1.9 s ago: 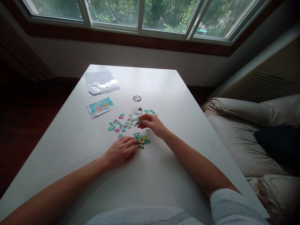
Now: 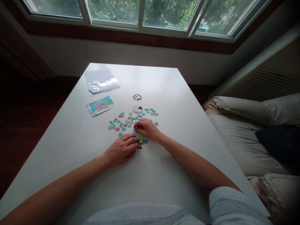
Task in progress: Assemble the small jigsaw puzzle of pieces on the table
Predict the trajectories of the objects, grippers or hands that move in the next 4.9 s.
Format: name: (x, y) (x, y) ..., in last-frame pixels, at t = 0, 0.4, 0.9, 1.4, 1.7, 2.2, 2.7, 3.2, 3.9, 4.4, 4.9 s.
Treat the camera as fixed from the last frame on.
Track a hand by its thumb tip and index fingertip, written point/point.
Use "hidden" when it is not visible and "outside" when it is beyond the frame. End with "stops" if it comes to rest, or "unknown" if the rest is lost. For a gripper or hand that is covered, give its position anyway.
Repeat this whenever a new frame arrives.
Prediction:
left hand: (135, 150)/(141, 147) (135, 150)/(141, 146) (135, 150)/(141, 146) (135, 151)/(141, 147) (135, 152)/(141, 148) (136, 158)/(142, 153) (137, 161)/(144, 154) (137, 159)/(144, 152) stops
right hand: (137, 129)/(135, 130) (137, 129)/(135, 130) (136, 129)/(135, 131) (138, 126)/(136, 127) (145, 118)/(143, 119) (155, 112)/(152, 112) (161, 110)/(160, 109) (149, 129)/(146, 128) stops

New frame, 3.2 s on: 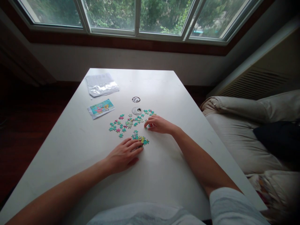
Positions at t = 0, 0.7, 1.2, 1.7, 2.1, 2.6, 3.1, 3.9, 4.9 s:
pale turquoise jigsaw piece: (146, 128) (146, 128) (147, 127) (147, 126) (147, 125) (145, 127) (143, 128) (136, 127) (134, 130)
right hand: (148, 129)/(145, 129) (149, 130)/(145, 128) (151, 130)/(147, 129) (149, 131)/(147, 127) (146, 129)/(148, 126) (145, 129)/(146, 126) (144, 131)/(144, 127) (139, 129)/(136, 129) (136, 130)/(134, 130)

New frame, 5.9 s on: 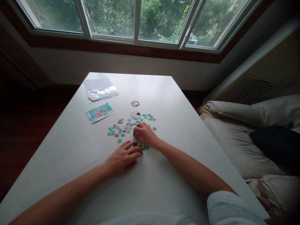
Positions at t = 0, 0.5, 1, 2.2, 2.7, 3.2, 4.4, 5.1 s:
left hand: (135, 161)/(142, 156) (135, 161)/(143, 156) (136, 161)/(143, 156) (135, 159)/(142, 156) (136, 164)/(141, 163) stops
right hand: (135, 135)/(134, 136) (135, 132)/(137, 133) (134, 136)/(135, 138) (155, 120)/(155, 119) stops

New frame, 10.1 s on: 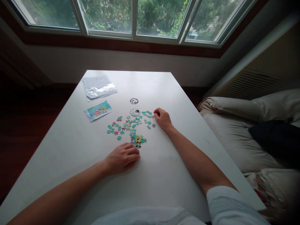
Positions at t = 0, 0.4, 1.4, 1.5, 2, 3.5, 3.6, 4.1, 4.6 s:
green-teal jigsaw piece: (122, 132) (122, 132) (122, 132) (122, 132) (122, 132) (129, 135) stops
left hand: (136, 161)/(140, 160) (136, 161)/(140, 160) (136, 161)/(140, 160) (136, 161)/(140, 160) (136, 161)/(140, 160) (124, 138)/(128, 138) (125, 140)/(129, 140) stops

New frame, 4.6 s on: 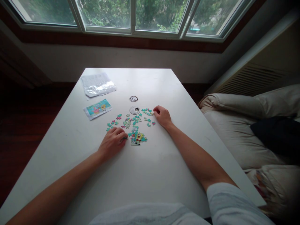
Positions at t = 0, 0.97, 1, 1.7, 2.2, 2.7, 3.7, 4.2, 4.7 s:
green-teal jigsaw piece: (129, 134) (129, 134) (129, 134) (136, 122) (139, 123) (136, 127) stops
left hand: (124, 139)/(128, 138) (124, 135)/(125, 134) (124, 135)/(125, 133) (132, 148)/(136, 146) (132, 150)/(137, 146) (131, 147)/(136, 143) stops
right hand: (156, 113)/(154, 112) (136, 130)/(134, 130) (134, 132)/(133, 132) (138, 124)/(135, 121) (138, 123)/(139, 121) (139, 128)/(135, 127) (137, 131)/(135, 131) (137, 129)/(135, 130) (139, 129)/(136, 129)

